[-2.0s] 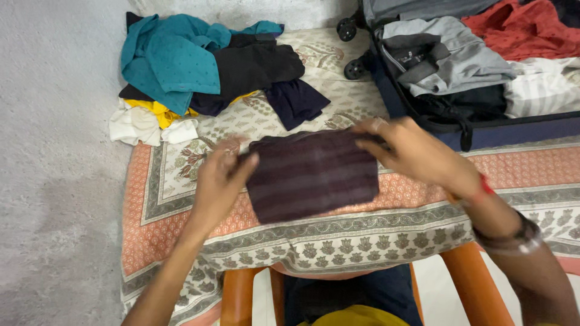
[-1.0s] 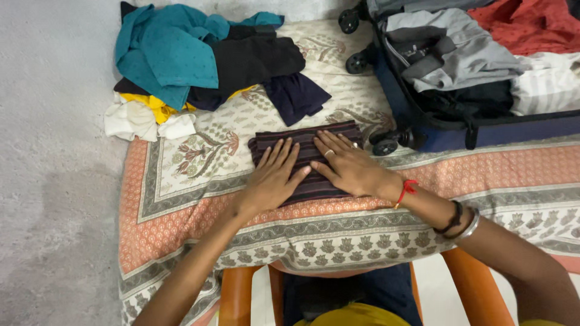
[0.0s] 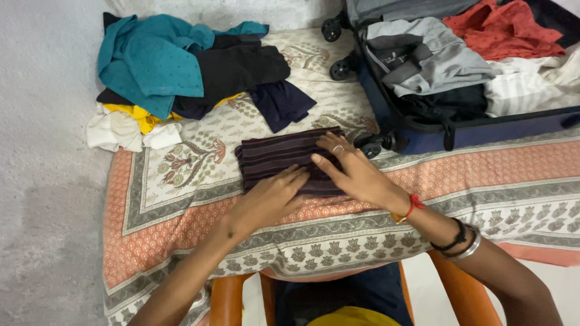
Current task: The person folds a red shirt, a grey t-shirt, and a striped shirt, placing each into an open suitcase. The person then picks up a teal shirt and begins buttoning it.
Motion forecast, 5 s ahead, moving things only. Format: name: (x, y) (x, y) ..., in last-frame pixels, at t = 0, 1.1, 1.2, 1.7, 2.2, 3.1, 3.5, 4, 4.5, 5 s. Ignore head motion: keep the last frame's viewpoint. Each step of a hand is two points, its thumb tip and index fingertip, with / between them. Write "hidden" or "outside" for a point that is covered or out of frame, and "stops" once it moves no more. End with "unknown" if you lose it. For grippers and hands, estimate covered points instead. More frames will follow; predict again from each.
dark striped t-shirt: (292, 161) (299, 179) (299, 177) (369, 116) (481, 49) (451, 63) (450, 64) (452, 74) (457, 68) (453, 66)
left hand: (308, 195)/(309, 171) (281, 163)/(275, 146) (282, 160)/(277, 143) (339, 112)/(331, 78) (483, 89)/(435, 40) (440, 110)/(447, 94) (423, 113)/(441, 95) (415, 122)/(440, 88) (438, 119)/(443, 87) (446, 113)/(437, 88)
right hand: (317, 157)/(320, 141) (321, 165)/(343, 151) (318, 168)/(348, 146) (385, 120)/(417, 68) (492, 34)/(492, 12) (461, 125)/(455, 86) (455, 118)/(453, 86) (490, 105)/(492, 68) (479, 99)/(481, 76) (486, 102)/(463, 103)

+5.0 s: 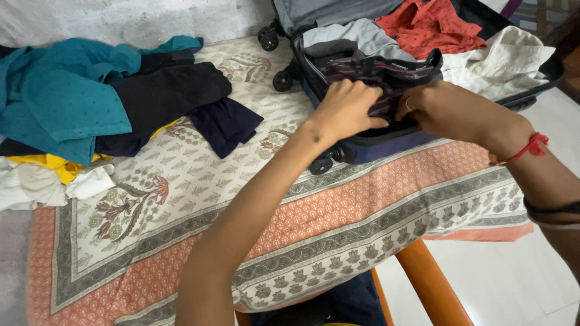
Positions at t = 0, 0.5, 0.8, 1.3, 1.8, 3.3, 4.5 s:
dark striped t-shirt: (385, 83) (376, 86) (386, 94) (374, 97) (375, 98) (385, 111) (385, 111)
teal button-up shirt: (63, 96) (63, 96) (63, 96) (63, 96) (63, 96) (63, 96) (218, 170)
left hand: (384, 126)/(373, 100) (374, 126)/(379, 127) (386, 86)/(388, 72) (382, 114)/(349, 79) (385, 121)/(349, 76) (107, 106)/(55, 88) outside/(319, 299)
right hand: (419, 115)/(399, 116) (413, 98)/(409, 72) (381, 106)/(381, 78) (382, 114)/(370, 75) (375, 113)/(372, 73) (371, 83)/(382, 64) (235, 167)/(217, 145)

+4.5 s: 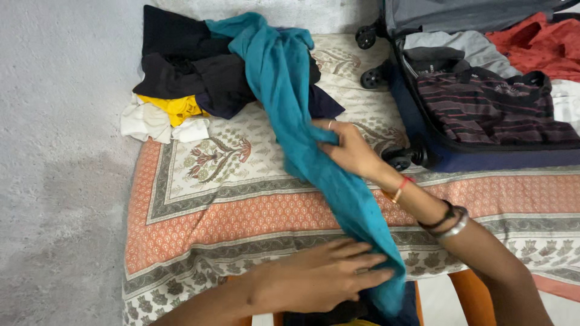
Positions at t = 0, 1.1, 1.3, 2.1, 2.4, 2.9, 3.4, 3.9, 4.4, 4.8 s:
teal button-up shirt: (304, 145) (312, 168) (307, 167) (317, 156) (330, 148) (325, 154) (358, 152) (379, 140) (273, 159) (341, 210)
left hand: (357, 300)/(384, 273) (264, 112)/(265, 112) (226, 109)/(227, 104) (271, 140)/(275, 110) (288, 129)/(287, 117) (331, 75)/(321, 78) (358, 82)/(342, 29) (381, 158)/(340, 97) (213, 196)/(182, 161) (342, 174)/(318, 163)
right hand: (319, 145)/(308, 122) (350, 199)/(340, 187) (363, 178)/(355, 170) (349, 204)/(350, 187) (399, 134)/(393, 128) (334, 137)/(359, 123) (349, 120)/(353, 74) (380, 60)/(385, 47) (465, 32)/(446, 30) (388, 26)/(391, 15)

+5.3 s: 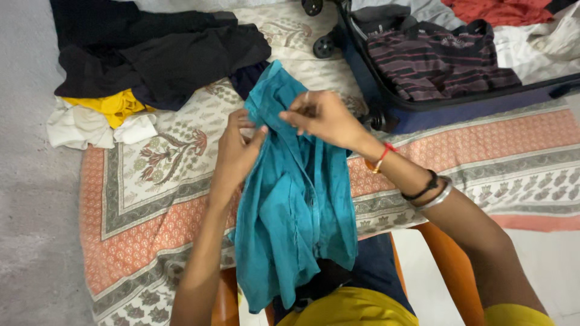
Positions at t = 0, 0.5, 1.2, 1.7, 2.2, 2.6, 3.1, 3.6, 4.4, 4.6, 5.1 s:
left hand: (265, 132)/(248, 114) (266, 126)/(242, 107) (265, 105)/(264, 96) (278, 108)/(269, 94) (268, 107)/(266, 99) (262, 116)/(268, 105) (274, 108)/(272, 104) (273, 92)/(271, 87) (279, 93)/(278, 86) stops
right hand: (285, 119)/(291, 120) (286, 135)/(291, 122) (269, 91)/(289, 104) (288, 71)/(293, 79) (308, 32)/(313, 40) (279, 102)/(292, 99) (297, 100)/(299, 97) (282, 98)/(282, 76) (292, 85)/(308, 63) (289, 86)/(306, 64) (291, 90)/(302, 66)

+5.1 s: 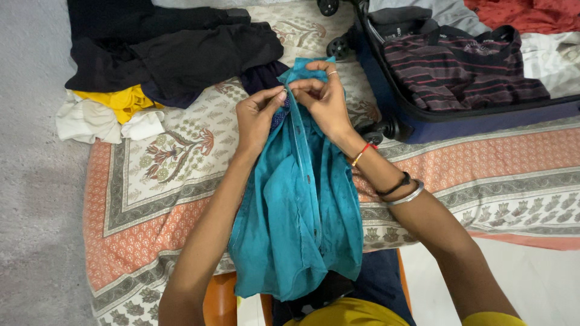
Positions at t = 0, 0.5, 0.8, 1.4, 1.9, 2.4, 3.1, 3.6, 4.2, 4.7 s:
left hand: (283, 95)/(284, 87) (280, 95)/(286, 95) (283, 97)/(285, 92) (281, 95)/(284, 90) (284, 97)/(283, 84) (291, 101)/(288, 86) (293, 103)/(276, 80) (297, 108)/(279, 82) (282, 111)/(274, 81) (304, 111)/(305, 107)
right hand: (296, 93)/(308, 68) (292, 95)/(304, 72) (291, 95)/(303, 78) (292, 94)/(300, 81) (294, 96)/(301, 84) (294, 95)/(302, 82) (297, 90)/(301, 82) (306, 91)/(304, 86) (294, 104)/(295, 97) (320, 67)/(327, 63)

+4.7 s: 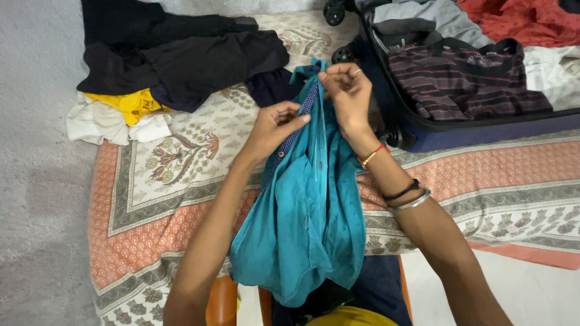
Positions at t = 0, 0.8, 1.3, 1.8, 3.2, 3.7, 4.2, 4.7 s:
left hand: (306, 116)/(307, 113) (284, 97)/(288, 95) (282, 98)/(286, 98) stops
right hand: (322, 74)/(329, 70) (308, 96)/(316, 107) (292, 97)/(296, 97) (302, 103)/(293, 98) (294, 105)/(293, 100) (296, 102)/(291, 99) stops

